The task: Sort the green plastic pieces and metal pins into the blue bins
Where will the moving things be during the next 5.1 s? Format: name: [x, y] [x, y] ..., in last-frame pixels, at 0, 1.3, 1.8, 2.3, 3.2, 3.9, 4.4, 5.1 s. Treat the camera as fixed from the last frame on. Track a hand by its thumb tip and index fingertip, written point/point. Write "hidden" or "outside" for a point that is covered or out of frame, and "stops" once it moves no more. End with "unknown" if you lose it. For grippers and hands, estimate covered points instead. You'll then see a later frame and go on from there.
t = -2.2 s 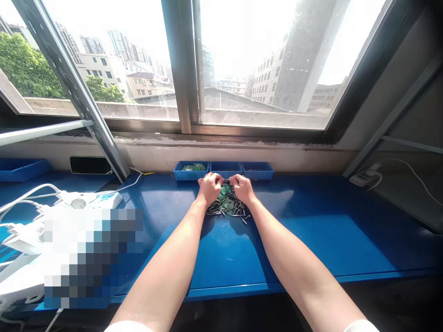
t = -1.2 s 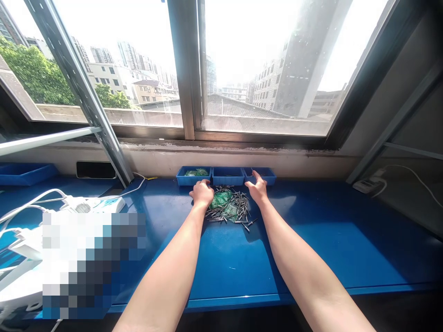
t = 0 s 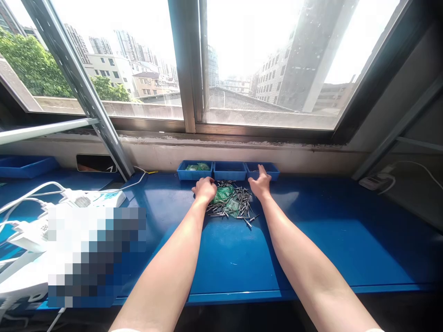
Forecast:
left hand: [213, 184]/[214, 182] [215, 184]/[217, 184] [226, 185]/[220, 183] [227, 182]/[223, 178] [227, 182]/[231, 182] [222, 178]/[221, 172] [217, 181]/[218, 179] [228, 189]/[220, 182]
right hand: [252, 179]/[258, 165] [234, 187]/[236, 191] [237, 190]/[236, 189] [239, 180]/[238, 185] [244, 171]/[234, 182] [252, 169]/[245, 174] [256, 166]/[256, 165] [240, 187]/[240, 189]

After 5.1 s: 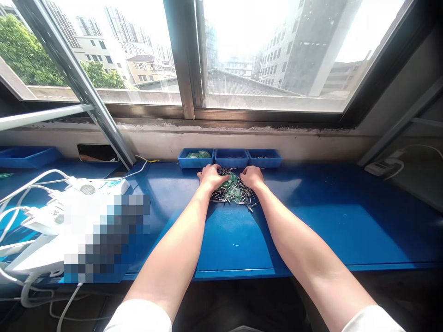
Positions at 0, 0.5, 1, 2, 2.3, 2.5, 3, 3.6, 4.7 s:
left hand: [229, 177]/[221, 170] [230, 169]/[233, 169] [227, 166]/[229, 166] [221, 168]/[217, 164] [228, 171]/[219, 167] [227, 170]/[220, 166] [233, 171]/[236, 168] [229, 167]/[231, 170] [217, 168]/[218, 167]
right hand: [241, 174]/[242, 176] [236, 168]/[234, 174] [238, 163]/[234, 167] [250, 165]/[249, 162] [242, 176]/[243, 176] [242, 175]/[242, 177] [235, 165]/[236, 175] [237, 162]/[232, 168] [239, 163]/[242, 156]

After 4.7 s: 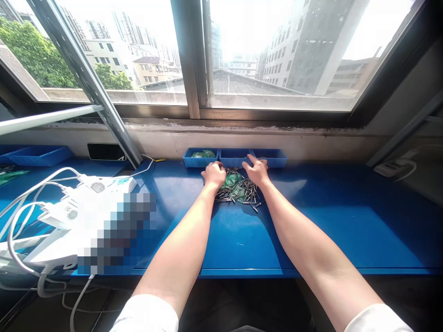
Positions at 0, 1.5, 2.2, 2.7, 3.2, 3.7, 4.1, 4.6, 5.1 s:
green plastic piece: [233, 180] [233, 180] [233, 180] [233, 180] [233, 180] [233, 180] [233, 180] [235, 178] [240, 170]
left hand: [222, 167]/[223, 166] [236, 169]/[238, 169] [234, 168]/[237, 170] [227, 165]/[223, 160] [224, 170]/[223, 168] [231, 171]/[226, 169] [231, 173]/[228, 171] [232, 172]/[230, 172] [236, 171]/[231, 159]
right hand: [244, 162]/[246, 155] [240, 166]/[239, 170] [242, 160]/[241, 168] [247, 159]/[245, 162] [253, 163]/[256, 156] [250, 166]/[249, 163] [239, 174]/[239, 175] [241, 172]/[240, 175] [245, 162]/[245, 163]

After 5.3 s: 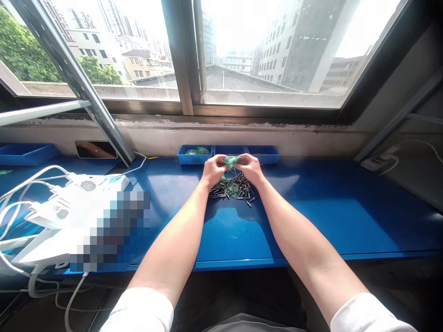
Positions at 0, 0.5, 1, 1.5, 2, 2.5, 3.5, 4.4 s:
green plastic piece: [232, 161] [231, 158] [215, 153] [199, 151] stops
green plastic piece: hidden hidden [221, 180] [221, 180] [221, 180] [221, 176] [231, 164] [232, 158]
left hand: [230, 167]/[229, 159] [228, 162]/[224, 154] [219, 157]/[216, 150] [216, 161]/[205, 149] [219, 166]/[219, 165] [216, 169]/[219, 165] [229, 165]/[229, 161] [232, 165]/[229, 161]
right hand: [234, 165]/[236, 161] [234, 161]/[238, 157] [238, 160]/[240, 155] [231, 167]/[232, 159] [235, 167]/[234, 164] [220, 181]/[225, 178] [234, 165]/[235, 163] [233, 164]/[236, 162]

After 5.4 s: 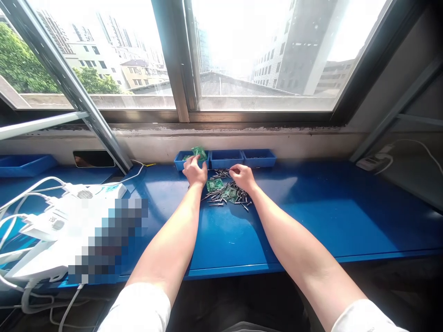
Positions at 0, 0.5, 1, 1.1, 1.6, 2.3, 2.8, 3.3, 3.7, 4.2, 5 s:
pile of metal pins: [226, 191] [226, 191] [226, 191] [226, 191] [226, 191] [224, 189] [226, 180] [226, 179] [225, 180] [225, 184] [225, 184]
green plastic piece: [215, 185] [215, 185] [215, 185] [215, 185] [215, 185] [223, 184] [227, 176] [225, 177] stops
green plastic piece: [230, 194] [230, 194] [230, 194] [230, 194] [230, 194] [230, 190] hidden hidden hidden [230, 183] [230, 183]
left hand: [204, 162]/[200, 155] [213, 165]/[202, 155] [217, 170]/[207, 160] [217, 171]/[209, 161] [219, 169]/[213, 172] [231, 205]/[218, 177] [233, 192]/[223, 170] [233, 186]/[226, 171] [236, 190]/[227, 172] [215, 166]/[213, 165] [216, 170]/[216, 172]
right hand: [231, 171]/[229, 171] [230, 172]/[228, 172] [230, 171]/[228, 170] [227, 173]/[227, 170] [232, 169]/[233, 169] [226, 191]/[236, 175] [223, 178]/[226, 172] [225, 173]/[227, 171] [225, 174]/[226, 174] [235, 161]/[233, 169] [235, 162]/[233, 173]

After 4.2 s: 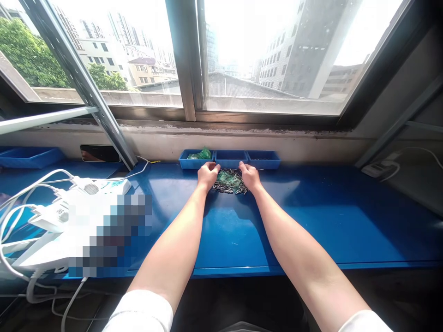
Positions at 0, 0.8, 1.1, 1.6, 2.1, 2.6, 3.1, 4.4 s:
green plastic piece: [226, 177] [226, 175] [229, 167] [233, 171] [231, 163] [203, 155] stops
left hand: [220, 165]/[217, 165] [220, 169]/[220, 172] [223, 163]/[224, 163] [225, 171]/[230, 166] [228, 165]/[226, 162] [200, 158]/[199, 157] [211, 163]/[205, 152] [219, 166]/[208, 153]
right hand: [240, 162]/[237, 170] [240, 162]/[237, 173] [230, 174]/[231, 165] [243, 170]/[235, 166] [235, 166]/[233, 167] stops

